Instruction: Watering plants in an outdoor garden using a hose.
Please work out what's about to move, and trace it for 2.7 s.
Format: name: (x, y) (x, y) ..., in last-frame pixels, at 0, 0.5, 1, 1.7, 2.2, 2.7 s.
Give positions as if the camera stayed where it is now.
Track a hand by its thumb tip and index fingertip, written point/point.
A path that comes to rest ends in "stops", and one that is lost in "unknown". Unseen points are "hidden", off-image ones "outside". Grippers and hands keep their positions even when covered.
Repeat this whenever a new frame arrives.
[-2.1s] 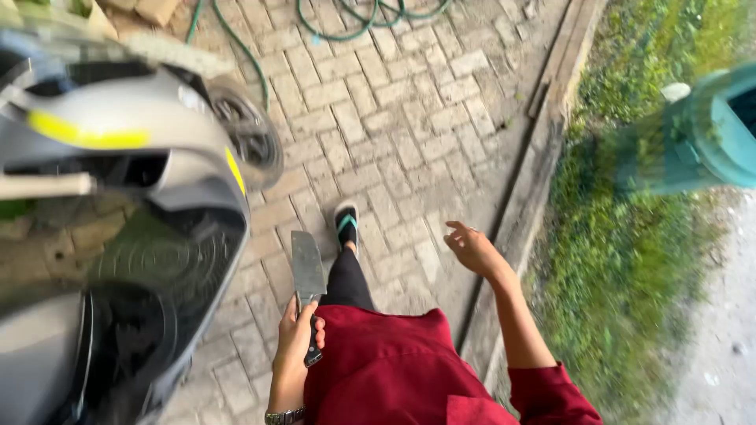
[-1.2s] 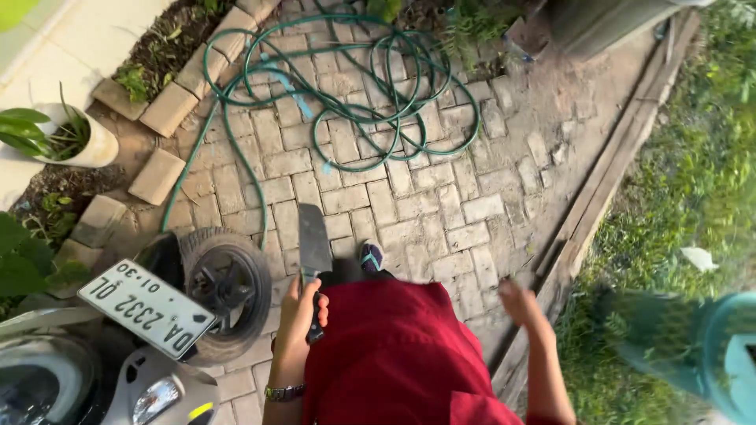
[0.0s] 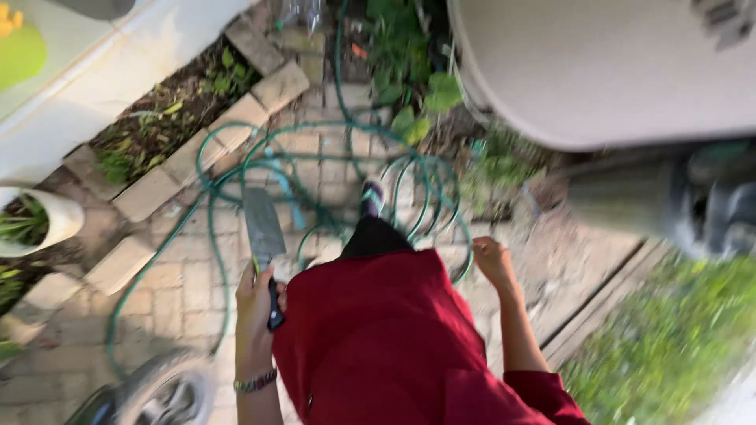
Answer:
kitchen knife with black handle: (267, 254) (290, 207) (298, 174) (310, 142) (317, 135) (311, 143)
left hand: (271, 269)/(271, 257) (297, 220)/(291, 208) (310, 186)/(298, 182) (331, 152)/(315, 154) (334, 138)/(321, 144) (333, 148)/(319, 154)
right hand: (475, 245)/(474, 239) (436, 101)/(434, 104) (418, 25)/(428, 18) outside outside outside

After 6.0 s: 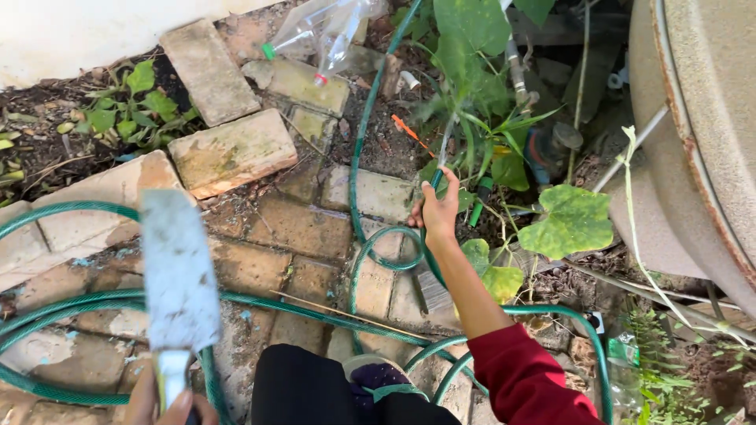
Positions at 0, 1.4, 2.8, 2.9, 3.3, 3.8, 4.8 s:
kitchen knife with black handle: (177, 307) (333, 307) (299, 313) (299, 314) (303, 317) (301, 317) (314, 321)
green garden hose: (428, 224) (425, 236) (423, 255) (428, 257) (424, 266) (445, 254) (452, 246)
left hand: (192, 389)/(189, 348) (336, 359)/(322, 328) (306, 359)/(291, 330) (304, 360)/(289, 331) (307, 362)/(290, 332) (307, 364)/(288, 335) (317, 366)/(301, 337)
right hand: (421, 187)/(435, 171) (414, 220)/(424, 205) (404, 242)/(419, 229) (411, 242)/(426, 231) (409, 254)/(421, 241) (430, 231)/(441, 221) (436, 221)/(444, 209)

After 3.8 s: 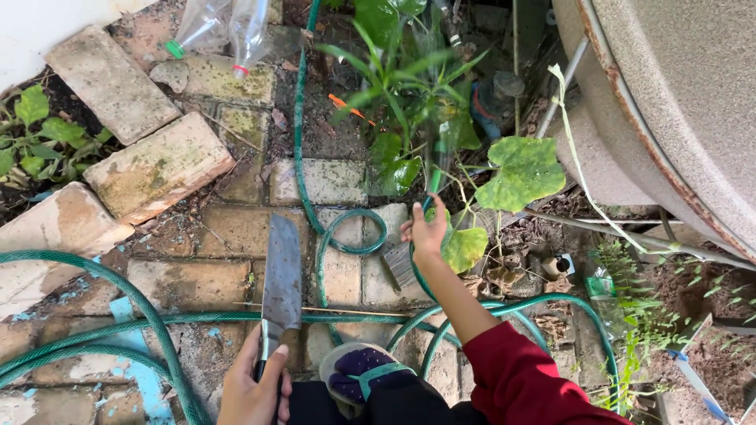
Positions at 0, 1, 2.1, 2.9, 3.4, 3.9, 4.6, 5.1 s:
kitchen knife with black handle: (280, 302) (293, 305) (298, 292) (334, 273) (342, 268) (328, 277) (235, 313) (220, 323)
green garden hose: (423, 227) (429, 216) (491, 313) (470, 293) (471, 290) (473, 302) (452, 284) (429, 290)
left hand: (287, 347)/(269, 321) (297, 349)/(281, 322) (287, 334)/(283, 306) (332, 291)/(329, 291) (341, 284)/(339, 280) (329, 289)/(327, 281) (244, 341)/(248, 338) (223, 333)/(232, 327)
right hand: (414, 205)/(426, 195) (420, 194)/(428, 182) (482, 292)/(492, 283) (460, 282)/(467, 265) (462, 279)/(470, 264) (464, 291)/(472, 275) (440, 273)/(444, 252) (420, 279)/(422, 259)

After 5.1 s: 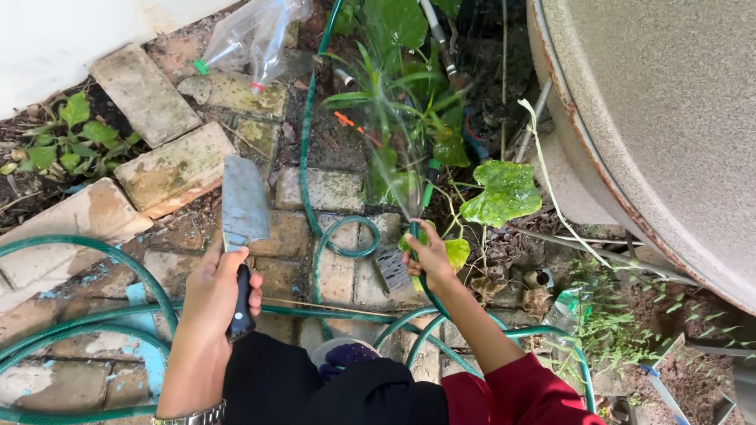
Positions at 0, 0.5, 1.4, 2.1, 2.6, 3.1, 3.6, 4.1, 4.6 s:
kitchen knife with black handle: (242, 241) (207, 236) (36, 356) (27, 351) (23, 353) (33, 352) (38, 353) (45, 352) (46, 347)
green garden hose: (416, 246) (419, 237) (348, 209) (311, 225) (289, 250) (291, 248) (297, 237) (295, 240) (289, 246)
left hand: (245, 249)/(251, 247) (205, 240)/(212, 243) (60, 372)/(58, 354) (46, 369)/(54, 338) (45, 370)/(52, 343) (50, 368)/(59, 339) (55, 371)/(62, 342) (60, 365)/(66, 339) (61, 361)/(67, 334)
right hand: (408, 235)/(411, 219) (412, 224)/(411, 208) (340, 185)/(335, 178) (298, 206)/(293, 196) (273, 236)/(267, 228) (274, 234)/(269, 225) (281, 225)/(275, 217) (280, 228)/(274, 220) (273, 234)/(267, 225)

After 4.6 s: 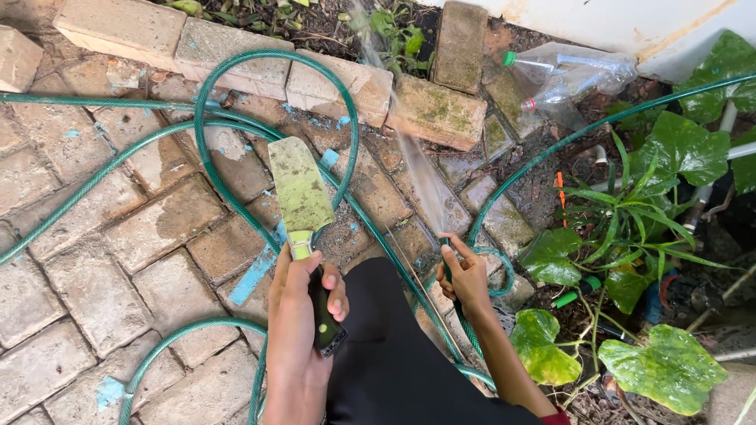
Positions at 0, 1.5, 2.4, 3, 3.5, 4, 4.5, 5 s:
kitchen knife with black handle: (304, 234) (298, 243) (293, 246) (291, 246) stops
green garden hose: (448, 264) (421, 266) (425, 258) (422, 259) (412, 267) (428, 259) (462, 248) (492, 245)
left hand: (314, 254)/(315, 232) (315, 261)/(310, 250) (310, 262)/(306, 253) (307, 262)/(304, 254) (307, 262)/(303, 253) stops
right hand: (444, 247)/(438, 233) (413, 250)/(402, 237) (418, 242)/(407, 228) (416, 245)/(406, 229) (404, 252)/(392, 242) (421, 242)/(411, 226) (457, 232)/(449, 216) (494, 226)/(488, 214)

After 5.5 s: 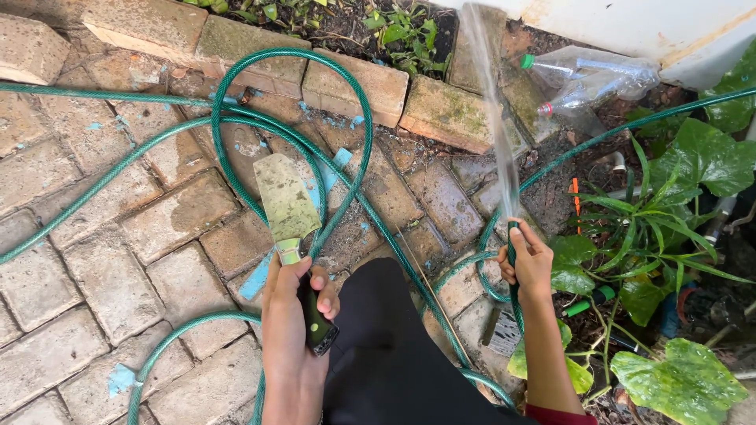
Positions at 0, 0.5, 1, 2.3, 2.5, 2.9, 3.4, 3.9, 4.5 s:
kitchen knife with black handle: (293, 243) (293, 242) (294, 240) (302, 240) (300, 241) (286, 231) (250, 237) (244, 242) (234, 241)
green garden hose: (513, 250) (509, 251) (502, 248) (474, 237) (468, 237) (460, 241) (444, 239) (435, 246) (447, 242)
left hand: (305, 261)/(303, 247) (306, 260)/(302, 248) (307, 256)/(304, 246) (316, 257)/(312, 242) (315, 257)/(312, 243) (308, 246)/(304, 237) (275, 250)/(275, 241) (267, 253)/(265, 242) (259, 253)/(256, 239)
right hand: (514, 230)/(508, 219) (511, 230)/(503, 218) (503, 227)/(496, 216) (471, 217)/(463, 203) (466, 218)/(458, 203) (455, 219)/(447, 207) (442, 225)/(435, 210) (432, 230)/(425, 216) (446, 225)/(442, 208)

